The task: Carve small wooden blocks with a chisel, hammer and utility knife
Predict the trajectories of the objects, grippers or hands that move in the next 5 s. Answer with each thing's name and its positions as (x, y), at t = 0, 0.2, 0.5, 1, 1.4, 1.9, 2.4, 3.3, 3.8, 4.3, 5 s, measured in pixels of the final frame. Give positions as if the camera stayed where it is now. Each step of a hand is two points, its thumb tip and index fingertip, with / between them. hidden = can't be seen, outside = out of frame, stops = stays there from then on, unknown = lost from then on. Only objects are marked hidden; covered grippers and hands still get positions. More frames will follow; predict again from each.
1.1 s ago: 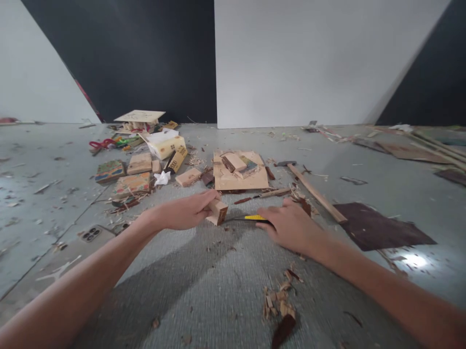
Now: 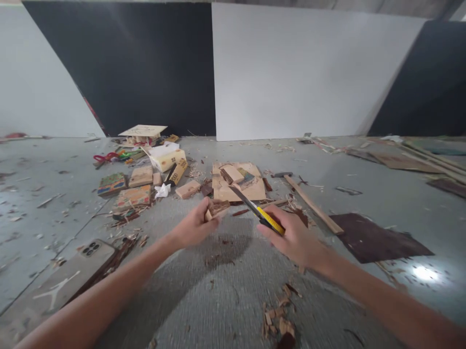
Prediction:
small wooden block: (216, 210) (217, 210) (216, 209) (218, 214) (218, 216) (216, 215) (210, 227) (216, 230) stops
yellow utility knife: (265, 217) (256, 219) (244, 238) (244, 231) (239, 238) (263, 209) (257, 234) (254, 230) (252, 231) (255, 229) (253, 234)
left hand: (219, 219)/(218, 210) (222, 219)/(215, 214) (225, 221)/(224, 199) (229, 225)/(234, 218) (228, 228)/(231, 220) (224, 225)/(225, 214) (205, 227)/(210, 224) (215, 218)/(217, 228) stops
right hand: (259, 225)/(260, 221) (256, 227)/(259, 234) (243, 247)/(254, 255) (250, 236)/(255, 236) (242, 244)/(249, 246) (263, 217)/(268, 218) (260, 238)/(252, 233) (257, 232)/(258, 236) (260, 231)/(262, 234) (261, 231)/(262, 235) (261, 236)/(265, 241)

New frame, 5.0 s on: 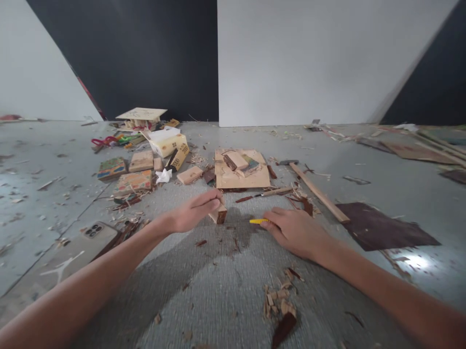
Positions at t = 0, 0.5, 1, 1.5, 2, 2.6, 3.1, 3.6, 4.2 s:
yellow utility knife: (257, 221) (259, 219) (259, 216) (260, 215) (257, 216) (248, 220) (250, 219) (251, 217) (252, 213)
right hand: (265, 223)/(269, 228) (264, 221)/(264, 224) (267, 218)/(267, 223) (265, 217)/(267, 223) (263, 217)/(264, 222) (254, 222)/(259, 224) (256, 220)/(260, 221) (257, 216)/(261, 218) (259, 215)/(264, 218)

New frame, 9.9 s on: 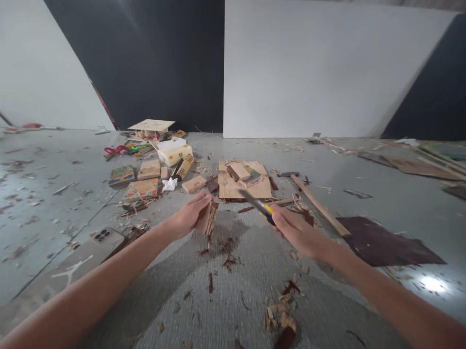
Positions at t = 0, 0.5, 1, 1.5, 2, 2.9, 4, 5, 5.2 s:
small wooden block: (208, 218) (230, 245) (237, 222) (218, 219) (219, 233) (219, 234) (227, 227) (237, 244) (233, 239)
yellow utility knife: (265, 209) (255, 215) (269, 221) (261, 212) (256, 228) (263, 235) (257, 243) (280, 264) (272, 273)
left hand: (212, 198)/(212, 204) (238, 228)/(240, 223) (227, 239)/(242, 216) (211, 212)/(216, 214) (207, 227)/(227, 231) (214, 225)/(229, 225) (221, 218)/(236, 219) (235, 241)/(243, 236) (231, 235)/(239, 229)
right hand: (267, 219)/(267, 230) (241, 227)/(248, 228) (255, 219)/(258, 226) (261, 221)/(269, 233) (259, 231)/(262, 232) (265, 237)/(271, 242) (259, 240)/(263, 241) (277, 225)/(282, 240) (270, 228)/(279, 244)

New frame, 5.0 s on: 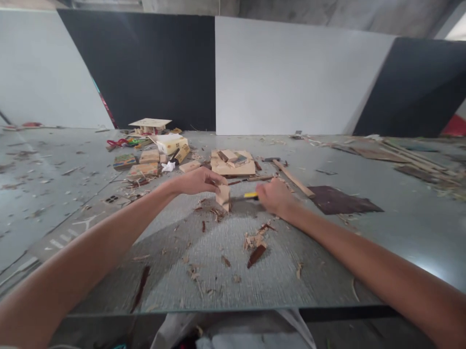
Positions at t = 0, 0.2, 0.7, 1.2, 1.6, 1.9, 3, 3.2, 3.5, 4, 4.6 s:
small wooden block: (223, 197) (220, 196) (220, 196) (218, 195) (227, 176) (230, 187) (230, 198) (231, 199) (230, 200) (221, 199) (224, 207)
yellow utility knife: (250, 195) (245, 201) (251, 190) (245, 200) (261, 180) stops
left hand: (221, 193)/(228, 193) (219, 190)/(226, 190) (219, 189)/(228, 188) (216, 187)/(224, 186) (212, 188)/(224, 193) (221, 210)/(230, 204) (222, 203)/(226, 185) (221, 204)/(229, 185) (223, 205)/(227, 188) (219, 201)/(217, 193) (221, 210)/(221, 200)
right hand: (256, 187)/(261, 202) (250, 190)/(259, 205) (259, 181)/(263, 198) (253, 187)/(262, 201) (257, 173)/(254, 175) (233, 193)/(237, 177) (235, 200)/(236, 193) (235, 200)/(236, 193) (234, 202)/(235, 195) (288, 168)/(289, 169) (272, 182)/(267, 176)

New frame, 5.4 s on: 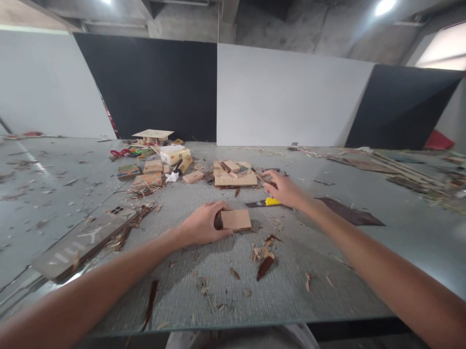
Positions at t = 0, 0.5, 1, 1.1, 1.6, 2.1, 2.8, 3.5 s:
small wooden block: (236, 220) (244, 236) (245, 236) (245, 237) (246, 236) (241, 209) (248, 220) (252, 234)
wooden-handled chisel: (266, 180) (264, 215) (260, 211) (258, 210) (256, 210) (279, 206) (280, 231) (283, 236)
left hand: (232, 233)/(230, 216) (236, 251)/(237, 225) (238, 249)/(231, 227) (239, 249)/(233, 226) (240, 250)/(235, 227) (238, 225)/(235, 200) (244, 228)/(241, 221) (243, 245)/(244, 236)
right hand: (265, 187)/(260, 182) (270, 193)/(265, 213) (252, 221)/(250, 221) (251, 220)/(251, 221) (246, 218)/(248, 221) (259, 206)/(257, 211) (250, 232)/(264, 232) (257, 245)/(275, 245)

